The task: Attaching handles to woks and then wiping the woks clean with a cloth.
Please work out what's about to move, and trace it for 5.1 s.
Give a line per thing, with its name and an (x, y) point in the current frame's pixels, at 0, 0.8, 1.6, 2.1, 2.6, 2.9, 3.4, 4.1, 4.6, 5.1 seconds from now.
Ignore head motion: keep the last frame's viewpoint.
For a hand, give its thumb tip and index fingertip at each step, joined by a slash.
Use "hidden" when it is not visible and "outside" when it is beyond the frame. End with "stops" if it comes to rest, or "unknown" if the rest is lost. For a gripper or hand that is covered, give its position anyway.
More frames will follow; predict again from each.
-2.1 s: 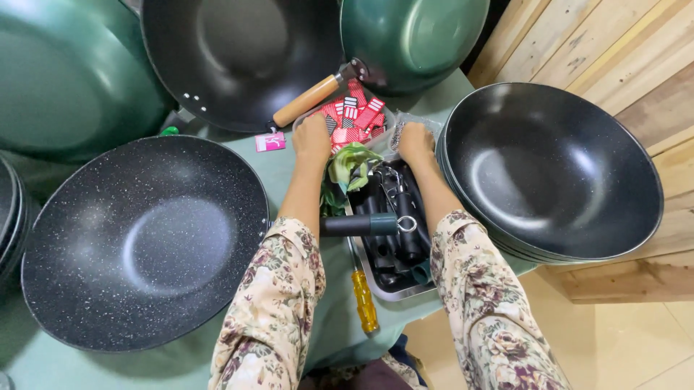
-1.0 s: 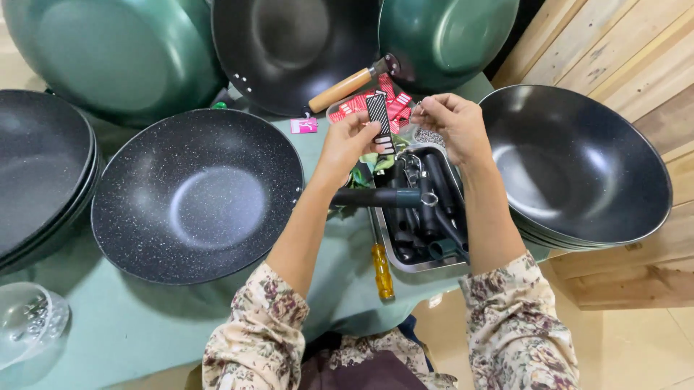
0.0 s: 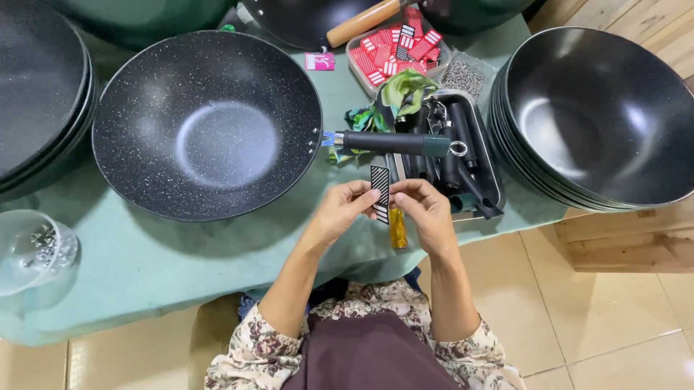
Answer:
black and white striped tag: (380, 195) (383, 195) (373, 205) (376, 202) (376, 203) (378, 206) (378, 209) (379, 212) (392, 208) (393, 211)
left hand: (378, 193)/(382, 193) (378, 193)/(382, 186) (371, 193)/(388, 183) (373, 193)/(386, 191) (375, 196)/(382, 175) (378, 200)/(386, 178) (380, 202)/(387, 184) (378, 191)/(388, 181) (385, 192)/(382, 175) (392, 193)/(391, 185)
right hand: (399, 195)/(397, 188) (392, 203)/(390, 202) (390, 189)/(388, 185) (391, 189)/(390, 186) (401, 186)/(400, 181) (386, 184)/(386, 180) (387, 180)/(387, 176) (388, 189)/(388, 183) (393, 189)/(391, 184) (395, 191)/(396, 187)

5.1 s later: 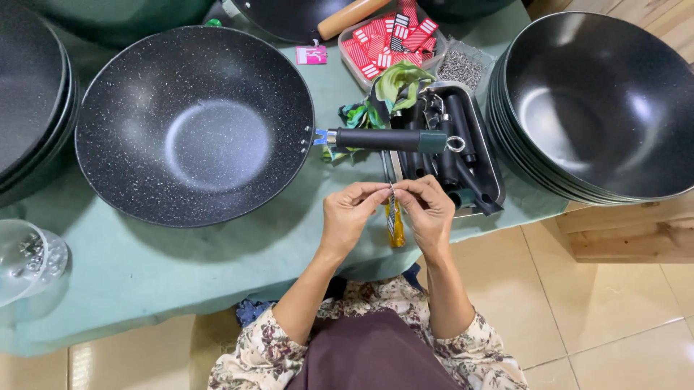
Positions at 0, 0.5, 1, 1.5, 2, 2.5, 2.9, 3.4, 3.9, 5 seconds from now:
black and white striped tag: (391, 211) (412, 189) (433, 166) (441, 174) (436, 181) (433, 177) (427, 181) (428, 181) hidden hidden
small metal ball chain: (391, 188) (428, 174) (443, 164) (457, 168) (444, 174) (444, 161) (444, 168) hidden hidden hidden
left hand: (390, 192)/(389, 184) (423, 178)/(422, 177) (424, 160)/(422, 159) (436, 185)/(433, 185) (428, 187)/(425, 189) (426, 181)/(423, 182) (437, 175)/(433, 177) (438, 175)/(435, 175) (454, 171)/(451, 170) (455, 171)/(455, 170)
right hand: (394, 190)/(394, 186) (433, 175)/(427, 172) (456, 173)/(455, 169) (486, 150)/(479, 147) (455, 146)/(473, 130) (452, 146)/(487, 130) (454, 153)/(487, 132) (445, 149)/(519, 127) (454, 155)/(501, 137) (457, 147)/(459, 144)

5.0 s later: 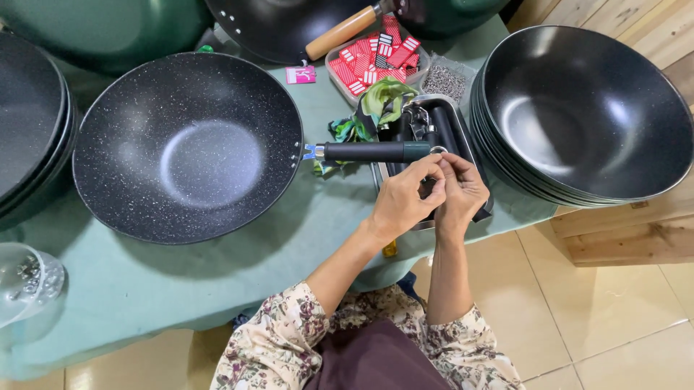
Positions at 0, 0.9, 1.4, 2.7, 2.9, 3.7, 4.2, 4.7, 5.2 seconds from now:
left hand: (441, 181)/(441, 180) (433, 160)/(435, 157) (429, 157)/(437, 131) (441, 157)/(440, 150) (439, 155)/(439, 150) (429, 151)/(427, 149) stops

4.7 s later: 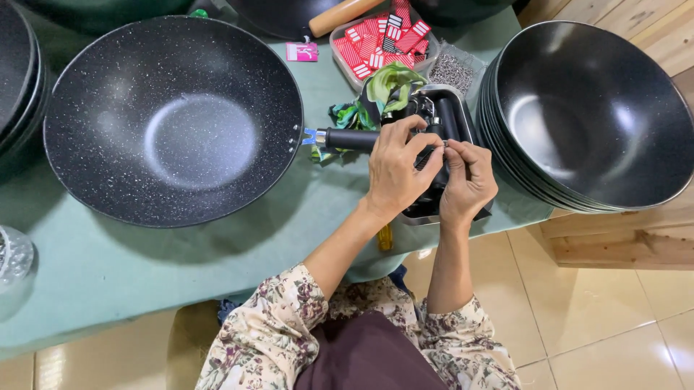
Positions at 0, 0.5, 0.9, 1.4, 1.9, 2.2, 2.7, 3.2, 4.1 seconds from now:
green patterned cloth: (376, 97) (376, 97) (376, 97) (376, 97) (376, 97) (370, 95) (331, 128) (342, 137) (399, 110)
yellow-handled screwdriver: (384, 232) (384, 232) (384, 232) (384, 232) (384, 232) (384, 232) (380, 252) (380, 262) (379, 196)
left hand: (438, 146)/(436, 145) (436, 146)/(435, 145) (434, 147)/(432, 147) (404, 144)/(404, 142) (327, 168)/(330, 157) (322, 168)/(318, 153) (314, 162)/(310, 150) (385, 260)/(378, 247) (347, 166)/(348, 164)
right hand: (448, 144)/(450, 142) (447, 144)/(448, 144) (446, 145)/(444, 146) (458, 152)/(453, 141) (355, 161)/(344, 140) (345, 148)/(344, 114) (321, 175)/(323, 162) (333, 175)/(334, 159) (401, 162)/(398, 143)

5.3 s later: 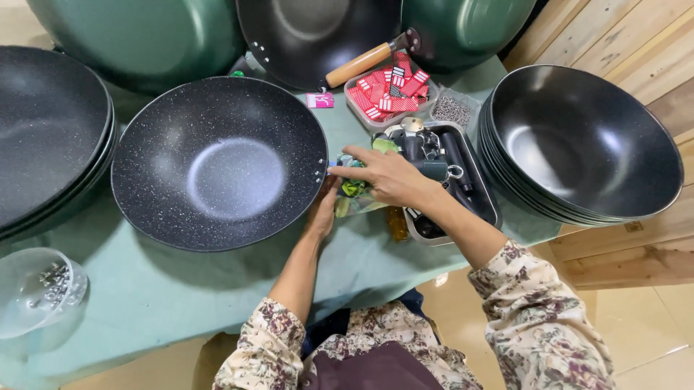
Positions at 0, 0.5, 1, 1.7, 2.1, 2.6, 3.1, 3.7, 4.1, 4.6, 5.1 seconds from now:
green patterned cloth: (363, 173) (397, 159) (354, 158) (402, 143) (405, 147) (390, 146) (389, 150) (392, 155) (388, 161) (396, 150) (416, 147)
right hand: (377, 177)/(329, 169) (415, 151)/(414, 150) (354, 180)/(347, 154) (337, 181)/(332, 155) (405, 177)/(399, 157) (389, 177)/(376, 168) (376, 173)/(360, 166) (367, 178)/(376, 161) (365, 183)/(374, 169) (350, 182)/(347, 157) (410, 181)/(412, 157)

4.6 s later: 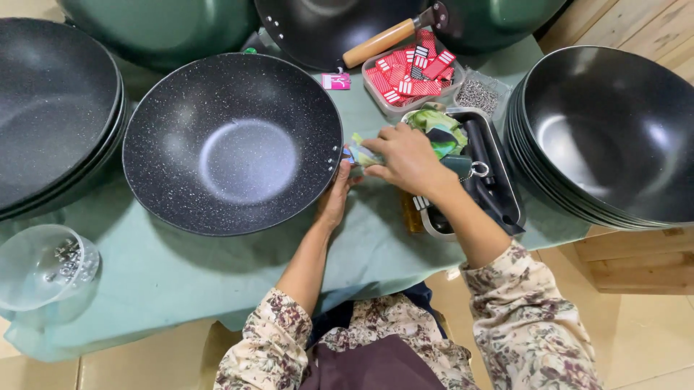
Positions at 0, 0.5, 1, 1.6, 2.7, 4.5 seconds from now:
speckled black wok with green underside: (233, 144) (233, 144) (231, 144) (232, 144) (234, 141) (266, 132)
green patterned cloth: (418, 141) (440, 138) (420, 147) (440, 152) (494, 127) (609, 140)
left hand: (347, 160)/(347, 146) (347, 160)/(351, 142) (344, 160)/(348, 149) (345, 160)/(350, 146) (326, 190)/(315, 168) (324, 160)/(320, 167)
right hand: (367, 173)/(365, 145) (431, 174)/(434, 149) (351, 164)/(350, 145) (362, 155)/(379, 149) (517, 115)/(524, 93) (625, 130)/(665, 106)

